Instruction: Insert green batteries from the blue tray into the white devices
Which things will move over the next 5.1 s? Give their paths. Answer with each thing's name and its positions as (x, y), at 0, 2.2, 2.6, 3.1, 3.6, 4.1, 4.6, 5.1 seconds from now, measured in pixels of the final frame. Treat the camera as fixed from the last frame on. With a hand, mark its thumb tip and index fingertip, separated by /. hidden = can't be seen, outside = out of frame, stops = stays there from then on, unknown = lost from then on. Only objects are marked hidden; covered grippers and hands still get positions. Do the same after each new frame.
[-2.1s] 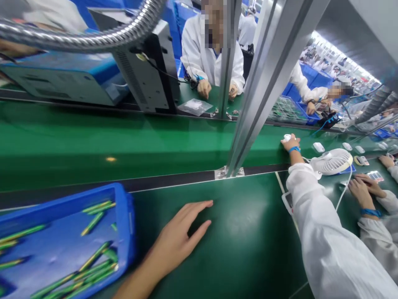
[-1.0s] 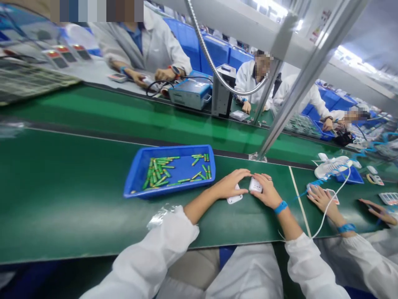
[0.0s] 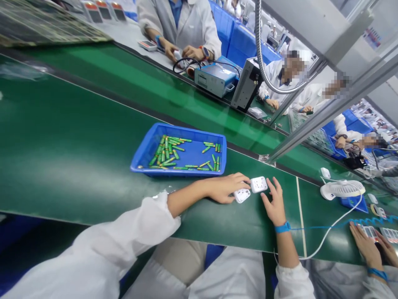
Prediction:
pair of green batteries: hidden (183, 157) (264, 178) (253, 191) (251, 190) (251, 190) (261, 192) (256, 190)
left hand: (235, 199)/(252, 193) (242, 195)/(246, 187) (239, 200)/(251, 186) (241, 204)/(248, 185) (242, 204)/(248, 184) (241, 204)/(249, 184) (240, 204)/(250, 187) (240, 204)/(249, 187)
right hand: (263, 192)/(264, 181) (180, 164)/(175, 156) (262, 179)/(262, 174) (250, 193)/(250, 192) (255, 198)/(248, 193) (258, 197)/(248, 189) (255, 191)/(260, 182) (256, 191)/(256, 185)

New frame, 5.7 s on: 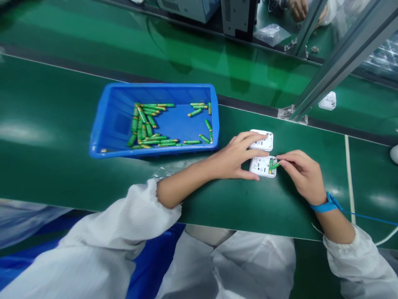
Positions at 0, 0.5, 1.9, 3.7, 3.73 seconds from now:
white square device: (263, 166) (263, 166) (385, 172) hidden hidden
white square device: hidden hidden outside (341, 139) (338, 139)
left hand: (259, 179)/(269, 157) (258, 177)/(268, 156) (258, 161)/(267, 150) unknown
right hand: (281, 161)/(276, 161) (282, 169)/(271, 161) (364, 177)/(371, 164) (322, 141)/(328, 130) (319, 141)/(325, 130)

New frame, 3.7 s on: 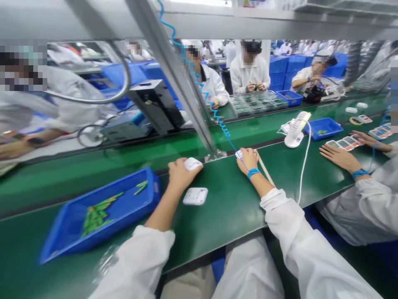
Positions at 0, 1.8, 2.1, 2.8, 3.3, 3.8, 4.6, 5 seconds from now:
white square device: (240, 154) hidden hidden (204, 199) stops
pair of green batteries: hidden hidden hidden (133, 194) (209, 178) (205, 180) (200, 181) (203, 182)
right hand: (240, 160)/(241, 152) (83, 212)/(99, 206) (101, 208)/(101, 203) (130, 200)/(139, 197) (207, 180)/(212, 180) (205, 181)/(207, 181) (202, 185)/(202, 184) (207, 188)/(203, 188)

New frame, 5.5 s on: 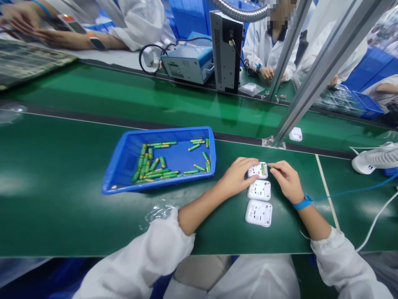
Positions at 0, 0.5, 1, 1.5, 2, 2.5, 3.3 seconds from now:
white square device: (257, 170) (257, 171) (261, 170) (327, 177) (330, 177) (300, 178) (345, 186)
pair of green batteries: (266, 168) (264, 170) (268, 170) (301, 177) (336, 184) (309, 183) hidden
right hand: (271, 170)/(267, 166) (267, 169)/(262, 165) (265, 174)/(268, 157) (328, 184)/(327, 174) (338, 181)/(341, 171) (303, 184)/(308, 169) (254, 138)/(257, 130)

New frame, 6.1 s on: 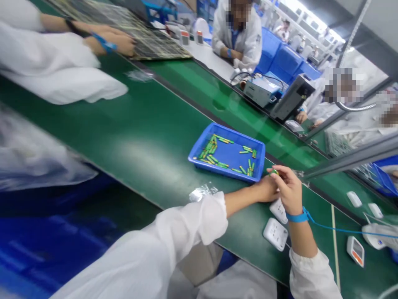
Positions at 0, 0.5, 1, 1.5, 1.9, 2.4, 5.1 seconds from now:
pair of green batteries: (274, 172) (290, 195) (291, 195) (288, 195) (287, 195) (298, 202) hidden
right hand: (271, 174)/(270, 169) (288, 193)/(285, 190) (286, 193)/(285, 190) (292, 205)/(286, 197) (292, 207)/(285, 194) (295, 202)/(302, 188) (268, 180)/(267, 170)

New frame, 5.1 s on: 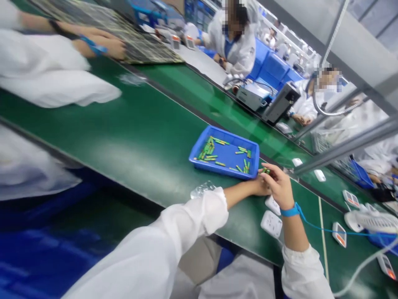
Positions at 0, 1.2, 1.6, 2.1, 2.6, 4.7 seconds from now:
white square device: (273, 205) (274, 205) (275, 204) (275, 205) (299, 210) (329, 238)
white square device: hidden (277, 188) (277, 188) (277, 188) (278, 189) (316, 229)
white square device: (297, 163) (297, 163) (297, 163) (297, 163) (297, 163) (290, 171)
pair of green batteries: (264, 171) (283, 210) (282, 206) (281, 207) hidden hidden
left hand: (278, 192)/(281, 184) (274, 202)/(279, 199) (272, 210)/(280, 202) (274, 207)/(281, 197) (270, 187)/(281, 186) (279, 173)/(281, 164)
right hand: (263, 174)/(261, 167) (285, 215)/(282, 207) (283, 203)/(285, 204) (285, 216)/(281, 201) (298, 216)/(301, 206) (283, 197)/(282, 185)

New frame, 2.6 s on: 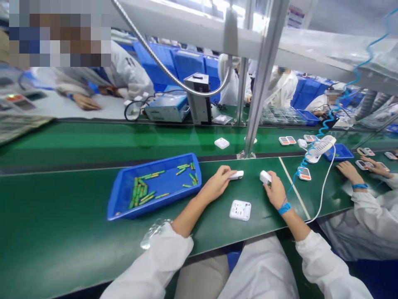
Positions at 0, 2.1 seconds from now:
white square device: (266, 178) (299, 181)
white square device: (236, 175) (287, 181)
white square device: (221, 143) (238, 153)
left hand: (227, 179)/(236, 171) (237, 160)/(234, 151)
right hand: (266, 183)/(265, 174) (247, 178)/(241, 169)

